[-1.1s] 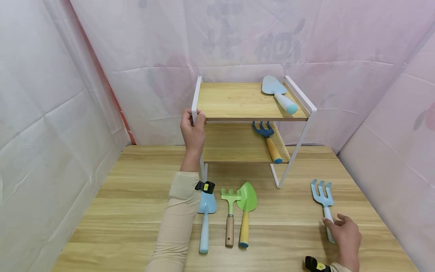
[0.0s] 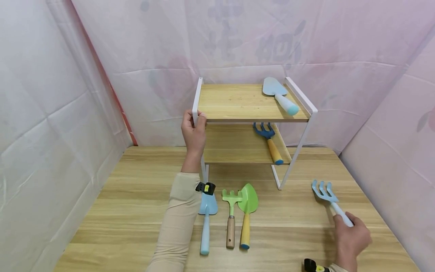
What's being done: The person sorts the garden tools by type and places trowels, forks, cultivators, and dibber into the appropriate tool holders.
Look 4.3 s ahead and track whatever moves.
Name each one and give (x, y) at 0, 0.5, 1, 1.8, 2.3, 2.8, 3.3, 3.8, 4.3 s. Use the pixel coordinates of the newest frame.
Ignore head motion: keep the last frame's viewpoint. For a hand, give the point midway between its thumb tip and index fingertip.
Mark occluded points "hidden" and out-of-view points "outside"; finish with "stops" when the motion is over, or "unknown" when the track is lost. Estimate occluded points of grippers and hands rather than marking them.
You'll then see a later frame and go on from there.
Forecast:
light blue garden fork: (334, 204) (336, 201) (329, 196) (327, 194) (325, 190) (314, 188) (302, 183) (288, 172) (276, 160)
right hand: (351, 217) (353, 213) (350, 210) (348, 215) (346, 215) (335, 211) (323, 205) (307, 190) (292, 175)

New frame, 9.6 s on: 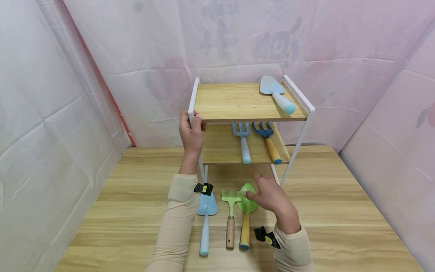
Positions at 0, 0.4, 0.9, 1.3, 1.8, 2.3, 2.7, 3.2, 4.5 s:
green trowel with yellow handle: (246, 216) (246, 216) (246, 216) (246, 216) (246, 216) (246, 216) (248, 215) (254, 209) (260, 199)
right hand: (253, 186) (251, 197) (253, 210) (249, 217) (249, 221) (247, 231) (254, 233) (266, 217) (273, 210)

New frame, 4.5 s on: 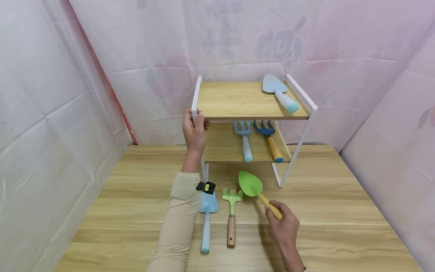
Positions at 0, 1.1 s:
right hand: (275, 208) (287, 208)

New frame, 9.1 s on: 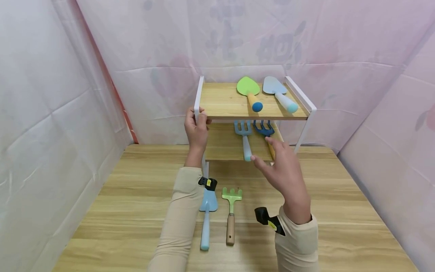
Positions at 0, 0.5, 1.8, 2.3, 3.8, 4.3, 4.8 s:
green hand rake with wooden handle: (231, 215) (231, 215) (231, 215) (231, 215) (238, 208) (239, 202) (240, 199)
right hand: (265, 149) (259, 165) (244, 211) (240, 216) (247, 221) (251, 210) (251, 209)

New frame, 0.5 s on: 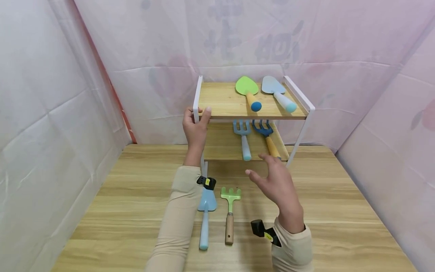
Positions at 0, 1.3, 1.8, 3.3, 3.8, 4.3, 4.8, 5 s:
green hand rake with wooden handle: (230, 214) (230, 214) (230, 214) (237, 208) (238, 201) (239, 199) (241, 196) (241, 193)
right hand: (258, 165) (243, 210) (239, 216) (246, 221) (250, 209) (250, 208) (254, 207) (254, 205)

